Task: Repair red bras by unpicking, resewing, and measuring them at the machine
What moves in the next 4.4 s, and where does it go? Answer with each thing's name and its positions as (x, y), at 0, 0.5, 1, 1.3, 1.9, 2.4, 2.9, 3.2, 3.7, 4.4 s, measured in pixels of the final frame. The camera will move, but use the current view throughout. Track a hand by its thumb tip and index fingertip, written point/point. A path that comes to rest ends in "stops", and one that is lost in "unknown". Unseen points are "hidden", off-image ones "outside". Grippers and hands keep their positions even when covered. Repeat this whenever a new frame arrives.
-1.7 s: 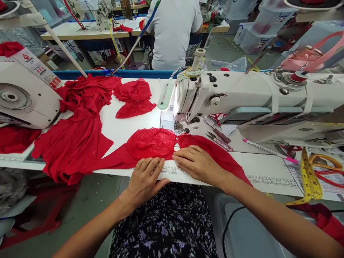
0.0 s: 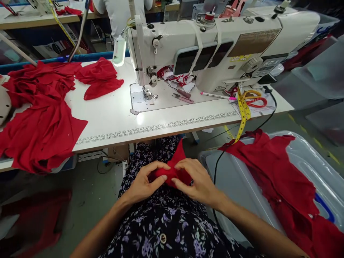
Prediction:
red lace bra: (173, 172) (173, 159) (171, 160) (168, 161) (167, 157) (164, 158) (160, 158) (159, 159) (163, 158) (164, 154)
left hand: (166, 175)/(170, 170) (163, 170)/(169, 161) (162, 159)/(167, 154) (164, 151)/(165, 160) (162, 150)/(164, 158) (162, 150)/(162, 154) stops
right hand: (177, 176)/(177, 170) (181, 167)/(177, 166) (176, 158)/(171, 157) (172, 153)/(170, 157) (170, 151)/(170, 156) (166, 148)/(168, 153) (168, 148)/(161, 149) (167, 146)/(167, 150) (168, 146)/(165, 147) (174, 135)/(174, 140)

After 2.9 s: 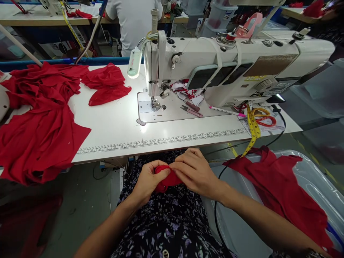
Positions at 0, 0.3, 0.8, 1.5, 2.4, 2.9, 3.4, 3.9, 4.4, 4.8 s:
red lace bra: (169, 178) (168, 179) (172, 178) (174, 174) (169, 177) (174, 174) (176, 173) (171, 172) (171, 171) (173, 169)
left hand: (172, 168)/(169, 171) (174, 168)/(172, 171) (174, 167)/(172, 170) (172, 166)/(171, 169) (170, 165)/(170, 168) (169, 165)/(168, 167) (172, 168)/(170, 172) (166, 170)/(169, 170) (163, 182)/(163, 183) (166, 176)/(168, 176)
right hand: (178, 168)/(171, 167) (177, 165)/(176, 169) (178, 165)/(174, 166) (185, 153)/(184, 158) (178, 164)/(173, 162) (185, 153)/(185, 159) (193, 163)/(188, 161) (180, 169)/(177, 169) (179, 172)/(175, 173) (179, 172)/(175, 172)

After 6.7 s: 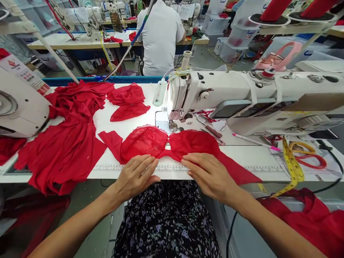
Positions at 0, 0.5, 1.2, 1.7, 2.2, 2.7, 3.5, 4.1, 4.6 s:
red lace bra: (169, 147) (165, 145) (166, 145) (166, 145) (166, 145) (165, 146) (160, 143) (165, 144) (166, 145)
left hand: (159, 177)/(158, 161) (164, 172)/(162, 159) (159, 163)/(160, 154) (157, 165)/(159, 156) (154, 166)/(157, 157) (139, 170)/(143, 162) (150, 172)/(149, 161) (152, 171)/(151, 160) (157, 169)/(158, 157)
right hand: (190, 171)/(182, 162) (168, 153)/(166, 154) (168, 155)/(164, 153) (169, 155)/(160, 150) (170, 154)/(164, 155) (170, 153)/(163, 154) (158, 152)/(144, 152) (175, 155)/(164, 150) (195, 169)/(187, 164)

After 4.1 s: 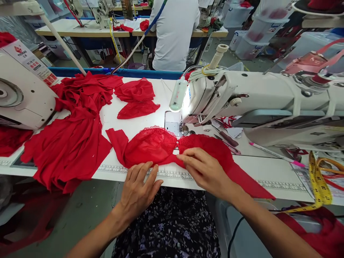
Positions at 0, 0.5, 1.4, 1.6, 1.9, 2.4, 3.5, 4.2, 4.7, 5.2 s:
red lace bra: (176, 150) (177, 151) (176, 154) (176, 153) (176, 153) (175, 152) (176, 210) (217, 230) outside (243, 249)
left hand: (159, 178)/(159, 166) (165, 175)/(166, 163) (187, 193)/(187, 171) (187, 195)/(188, 172) (171, 165)/(179, 157) (168, 166)/(173, 142) (190, 210)/(185, 202) (209, 242)/(215, 239) (243, 235)/(238, 239) (237, 237)/(224, 233)
right hand: (186, 163)/(175, 157) (207, 179)/(199, 173) (190, 160)/(180, 154) (187, 167)/(181, 154) (186, 171)/(180, 154) (187, 169)/(180, 151) (209, 208)/(197, 202) (231, 228)/(230, 234) outside/(260, 243) (253, 244)/(251, 252)

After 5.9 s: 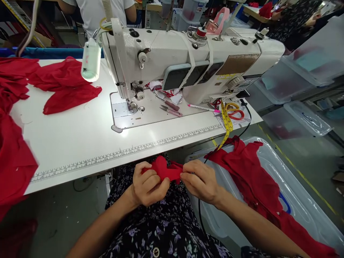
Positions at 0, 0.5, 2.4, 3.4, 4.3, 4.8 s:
red lace bra: (167, 171) (168, 168) (58, 140) (81, 144) stops
small metal thread snips: (171, 111) (171, 111) (167, 110) (126, 136) stops
left hand: (161, 179)/(169, 184) (159, 171)/(165, 171) (22, 79)/(18, 79) (110, 134)/(116, 134) (112, 133)/(116, 136) (112, 134)/(116, 137)
right hand: (183, 172)/(180, 179) (177, 168)/(171, 169) (168, 111)/(166, 110) (124, 139)/(130, 140) (123, 141)/(129, 143) (123, 140)/(128, 143)

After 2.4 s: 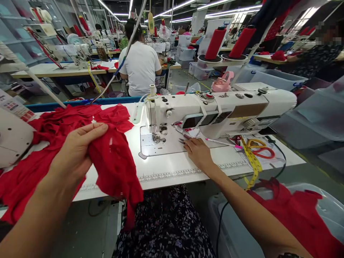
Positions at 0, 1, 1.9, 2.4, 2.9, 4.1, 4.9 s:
small metal thread snips: (185, 143) (149, 162) (148, 163) (147, 161) (147, 164) (146, 163) (153, 159)
left hand: (111, 128)/(108, 127) (140, 160)/(144, 160) stops
right hand: (186, 144)/(184, 142) (149, 165)/(153, 167) (148, 167)/(151, 169) (148, 166)/(151, 169) (147, 167)/(152, 170) (146, 166)/(149, 169) (148, 162)/(152, 168)

